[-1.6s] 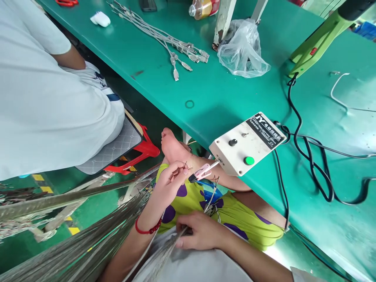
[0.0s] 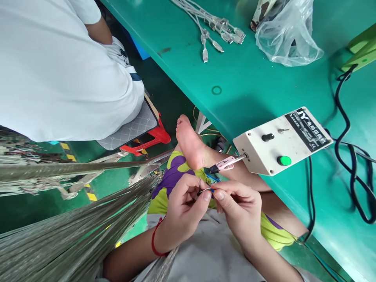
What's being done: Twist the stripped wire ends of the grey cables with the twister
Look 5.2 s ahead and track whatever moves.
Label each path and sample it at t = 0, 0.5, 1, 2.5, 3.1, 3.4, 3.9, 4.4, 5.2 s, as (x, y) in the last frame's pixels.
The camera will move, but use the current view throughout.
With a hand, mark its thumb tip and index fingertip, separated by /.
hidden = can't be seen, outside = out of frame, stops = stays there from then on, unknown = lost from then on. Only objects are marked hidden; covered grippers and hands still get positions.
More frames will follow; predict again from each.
grey cable with stripped wire ends: (199, 192) (190, 183) (192, 177) (192, 178) (201, 195) (197, 188) (194, 179) stops
left hand: (210, 191)/(207, 195) (198, 177)/(197, 181) (203, 171)/(200, 178) (198, 173)/(195, 182) (209, 194)/(205, 199) (205, 185)/(201, 191) (203, 174)/(200, 180) (208, 173)/(203, 179) (204, 173)/(200, 180)
right hand: (212, 189)/(212, 189) (225, 174)/(213, 177) (234, 161)/(217, 156) unknown

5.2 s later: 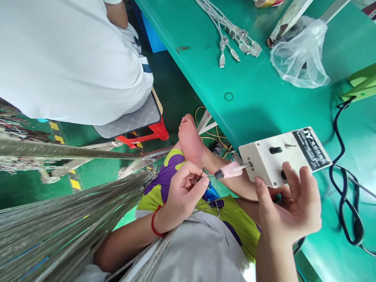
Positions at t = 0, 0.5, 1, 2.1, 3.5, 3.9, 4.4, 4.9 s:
grey cable with stripped wire ends: (199, 179) (193, 182) (194, 186) (203, 181) (193, 188) (209, 212) (216, 213) (203, 202)
left hand: (210, 176)/(202, 182) (202, 180)/(196, 185) (205, 182)/(197, 188) (214, 178)/(202, 185) (203, 188)/(196, 191) (215, 212)/(217, 214) (225, 216)/(225, 218) (213, 203)/(210, 203)
right hand: (253, 179)/(305, 166) (252, 177)/(315, 165) unknown

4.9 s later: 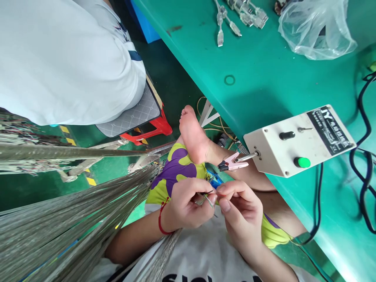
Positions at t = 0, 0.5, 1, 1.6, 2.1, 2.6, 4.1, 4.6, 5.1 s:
grey cable with stripped wire ends: (206, 195) (195, 179) (202, 174) (205, 173) (203, 174) (196, 176) (202, 175) (200, 175) (200, 194)
left hand: (217, 195)/(213, 196) (208, 177)/(205, 178) (213, 170)/(211, 173) (216, 172)/(212, 174) (215, 175)/(209, 176) (206, 172)/(201, 178) (216, 174)/(210, 176) (214, 175)/(210, 176) (210, 192)/(206, 192)
right hand: (219, 197)/(220, 195) (251, 157)/(226, 155) (249, 153)/(230, 153) (254, 155)/(223, 149) unknown

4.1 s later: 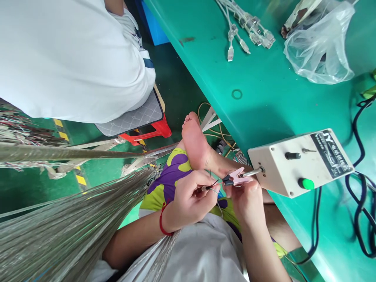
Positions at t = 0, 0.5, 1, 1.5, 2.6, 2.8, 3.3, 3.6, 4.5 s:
grey cable with stripped wire ends: (206, 188) (204, 188) (205, 209) (216, 216) (220, 217) (215, 217) (208, 208) (214, 207) (208, 185)
left hand: (220, 188)/(214, 190) (218, 189)/(214, 190) (215, 207)/(211, 208) (222, 216)/(225, 218) (223, 232)/(227, 240) (216, 233)/(220, 234) (208, 206)/(215, 210) (213, 203)/(214, 206) (211, 186)/(209, 187)

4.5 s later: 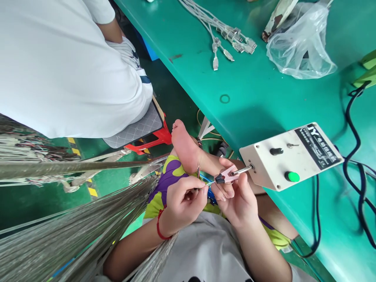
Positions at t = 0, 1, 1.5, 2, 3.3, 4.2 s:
grey cable with stripped wire ends: (203, 186) (208, 181) (206, 184) (202, 187) (215, 206) (200, 184)
left hand: (206, 186)/(204, 187) (211, 182)/(210, 185) (210, 185)/(209, 187) (208, 186)/(205, 188) (215, 216)/(218, 223) (206, 186)/(205, 186)

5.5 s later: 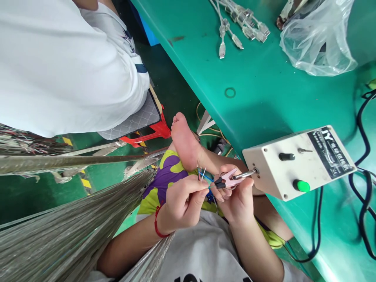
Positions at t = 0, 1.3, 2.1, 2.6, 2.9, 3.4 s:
grey cable with stripped wire ends: (203, 185) (200, 189) (209, 214) (204, 209) (208, 209) (209, 211)
left hand: (204, 190)/(207, 188) (203, 198)/(206, 194) unknown
right hand: (250, 176)/(220, 170) (234, 188)/(212, 186) (219, 215)/(219, 213) (232, 208)/(228, 206) (216, 219)/(212, 214) (218, 217)/(217, 216)

